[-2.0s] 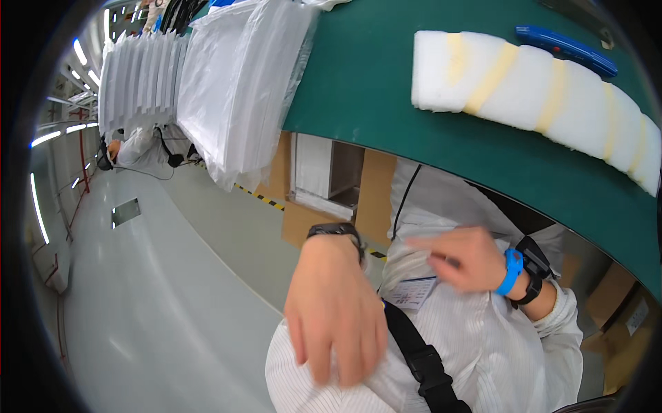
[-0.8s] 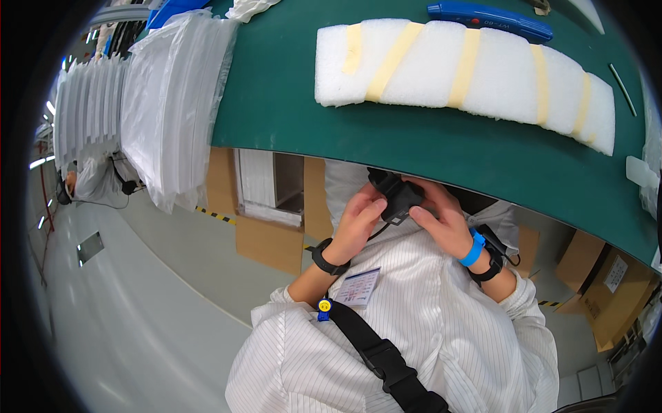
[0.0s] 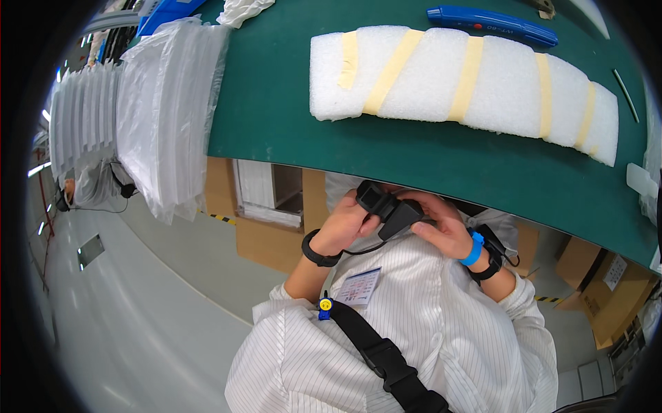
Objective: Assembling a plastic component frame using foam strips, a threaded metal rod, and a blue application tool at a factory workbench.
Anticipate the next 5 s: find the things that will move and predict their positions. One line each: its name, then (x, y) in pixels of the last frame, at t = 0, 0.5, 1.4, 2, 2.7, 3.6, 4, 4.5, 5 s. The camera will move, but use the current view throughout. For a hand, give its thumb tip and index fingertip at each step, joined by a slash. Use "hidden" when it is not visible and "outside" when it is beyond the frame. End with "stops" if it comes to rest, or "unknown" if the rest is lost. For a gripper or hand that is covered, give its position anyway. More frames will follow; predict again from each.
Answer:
left hand: (379, 196)/(386, 200) (377, 182)/(377, 190) (392, 191)/(394, 190) (384, 204)/(393, 199) (387, 213)/(384, 199) (377, 188)/(381, 195) (392, 203)/(397, 207) (402, 235)/(415, 215) (397, 222)/(408, 206)
right hand: (414, 228)/(400, 195) (417, 221)/(409, 186) (407, 214)/(409, 181) (410, 219)/(416, 192) (414, 233)/(414, 215) (409, 260)/(416, 253) (418, 244)/(415, 236) (418, 242)/(418, 233) (428, 223)/(417, 217)

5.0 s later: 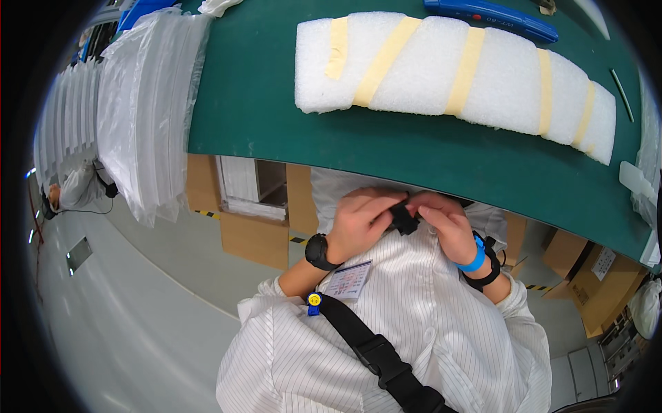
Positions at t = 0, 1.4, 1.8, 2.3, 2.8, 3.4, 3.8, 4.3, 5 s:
left hand: (385, 213)/(396, 196) (399, 198)/(408, 185) (400, 181)/(409, 177) (408, 171)/(413, 162) (429, 171)/(434, 169) (474, 244)/(492, 249) (475, 265)/(490, 275) (474, 277)/(491, 289) (482, 300)/(491, 312)
right hand: (418, 214)/(406, 207) (389, 221)/(386, 204) (394, 221)/(391, 207) (387, 218)/(383, 196) (409, 205)/(398, 198) (414, 206)/(408, 216) (379, 189)/(379, 182) (365, 200)/(358, 191) (379, 228)/(382, 211)

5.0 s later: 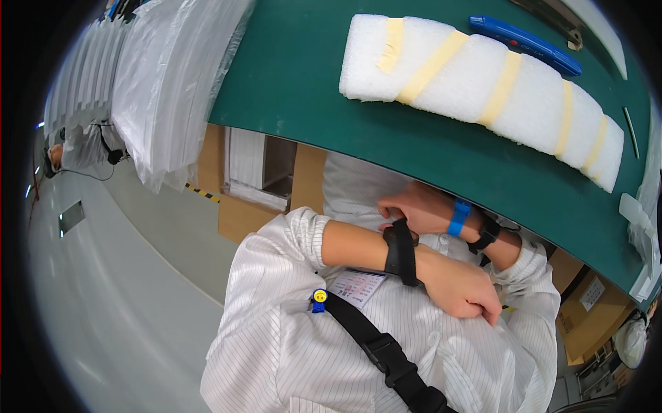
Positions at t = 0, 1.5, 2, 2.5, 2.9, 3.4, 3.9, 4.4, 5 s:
white foam block with yellow tape: (495, 88) (495, 88) (495, 88) (495, 88) (495, 88) (495, 88) (518, 103) (496, 100) (496, 100)
left hand: (478, 313)/(485, 326) (494, 257)/(504, 264) (477, 265)/(486, 271) (398, 155)/(415, 153) (420, 144)/(447, 156) (411, 243)/(436, 235) (480, 100)/(521, 52) (458, 16)/(470, 12) (452, 2)/(462, 7)
right hand: (386, 231)/(391, 215) (349, 224)/(340, 213) (344, 222)/(341, 214) (333, 239)/(331, 210) (338, 233)/(331, 212) (417, 254)/(407, 223) (586, 100)/(594, 77) (587, 115)/(586, 95) (590, 107)/(585, 93)

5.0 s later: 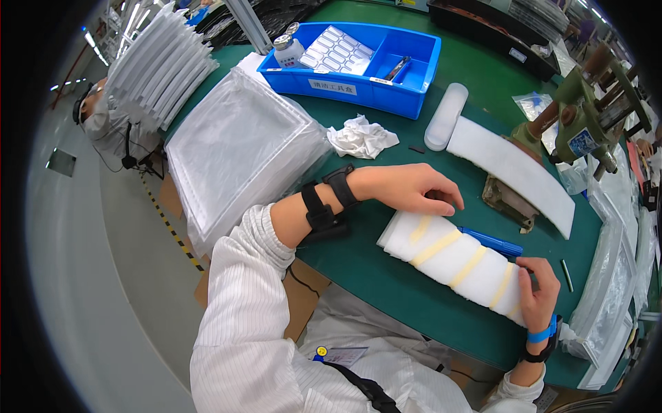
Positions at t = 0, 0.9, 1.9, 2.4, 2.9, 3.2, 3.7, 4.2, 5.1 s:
left hand: (451, 212)/(456, 209) (437, 187)/(448, 187) (434, 202)/(451, 194) (430, 241)/(453, 237) (433, 235)/(452, 229) (366, 188)/(382, 165) (256, 167)/(252, 152) (264, 175)/(251, 169) (440, 259)/(453, 229)
right hand: (525, 272)/(523, 263) (525, 274)/(523, 265) (521, 275)/(519, 266) (518, 273)/(517, 265) (514, 276)/(513, 269) (533, 276)/(534, 268) (512, 288)/(518, 274) (491, 302)/(507, 267) (486, 312)/(510, 263)

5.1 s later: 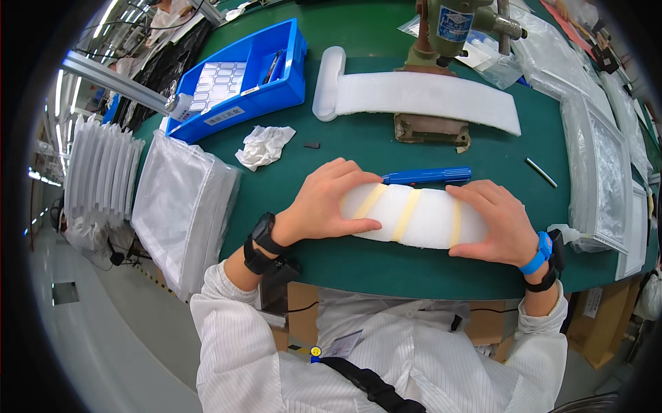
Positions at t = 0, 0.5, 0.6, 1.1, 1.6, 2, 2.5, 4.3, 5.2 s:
white foam block with yellow tape: (409, 216) (417, 233) (417, 233) (427, 235) (413, 220) stops
blue pen-shaped tool: (427, 177) (424, 176) (424, 173) (527, 153) (525, 150) (492, 178) (436, 189) (500, 156) (521, 166)
thin metal rod: (541, 172) (541, 172) (541, 172) (520, 173) (483, 175) (428, 180) (386, 183) (300, 138) (292, 141)
left hand: (376, 219)/(376, 184) (395, 184)/(397, 168) (398, 180)/(400, 163) (380, 238)/(405, 195) (386, 197)/(400, 179) (417, 203)/(438, 151) (379, 184)/(387, 173) (321, 145)/(320, 135) (204, 228)/(193, 224)
right hand: (456, 250)/(456, 190) (459, 208)/(459, 177) (453, 192)/(452, 163) (528, 167)/(533, 156) (529, 163)/(535, 159) (451, 185)/(455, 161) (428, 199)/(423, 174) (495, 163)/(494, 143) (510, 206)/(504, 195)

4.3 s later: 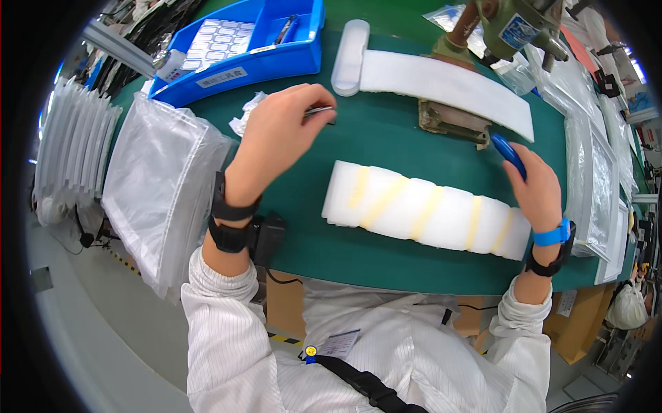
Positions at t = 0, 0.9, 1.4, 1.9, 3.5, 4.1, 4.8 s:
blue pen-shaped tool: (511, 157) (532, 169) stops
thin metal rod: (318, 109) (304, 113) stops
rectangular silver plastic frame: (155, 181) (142, 180) (136, 180) (140, 185) (132, 215) (97, 197) (455, 352)
clear plastic bag: (155, 181) (142, 180) (136, 180) (140, 185) (132, 215) (100, 202) (425, 287)
left hand: (340, 121)/(340, 110) (186, 209)/(174, 203) (172, 224)/(162, 216) (173, 223)/(163, 210) (125, 285)/(117, 261) (123, 278)/(112, 257) (279, 307)/(278, 279)
right hand: (508, 164)/(508, 144) (522, 206)/(517, 195) (479, 222)/(473, 216) (438, 251)/(430, 247) (163, 178)/(175, 167) (154, 227)/(139, 155) (593, 328)/(616, 246)

